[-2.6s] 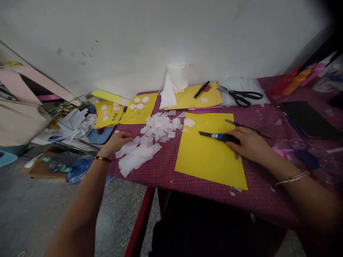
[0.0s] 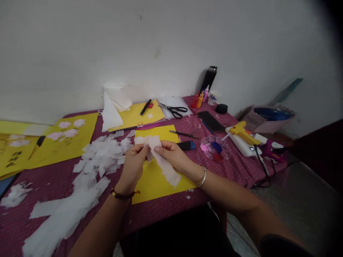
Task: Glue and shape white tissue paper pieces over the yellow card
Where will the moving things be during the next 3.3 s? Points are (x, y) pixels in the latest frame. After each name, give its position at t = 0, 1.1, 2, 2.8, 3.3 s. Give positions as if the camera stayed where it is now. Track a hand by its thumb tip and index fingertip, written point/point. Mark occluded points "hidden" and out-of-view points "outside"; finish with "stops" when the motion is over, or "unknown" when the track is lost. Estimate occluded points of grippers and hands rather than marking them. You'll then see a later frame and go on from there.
white tissue paper strip: (160, 156) (157, 155) (156, 153) (161, 160) (154, 151)
left hand: (150, 146)/(150, 151) (158, 149)/(156, 145) (154, 147)/(154, 148) (165, 151)/(164, 155) (159, 150)/(158, 153)
right hand: (153, 149)/(154, 152) (152, 152)/(153, 150) (156, 148)/(158, 144) (161, 144)/(162, 147) (172, 137)/(168, 136)

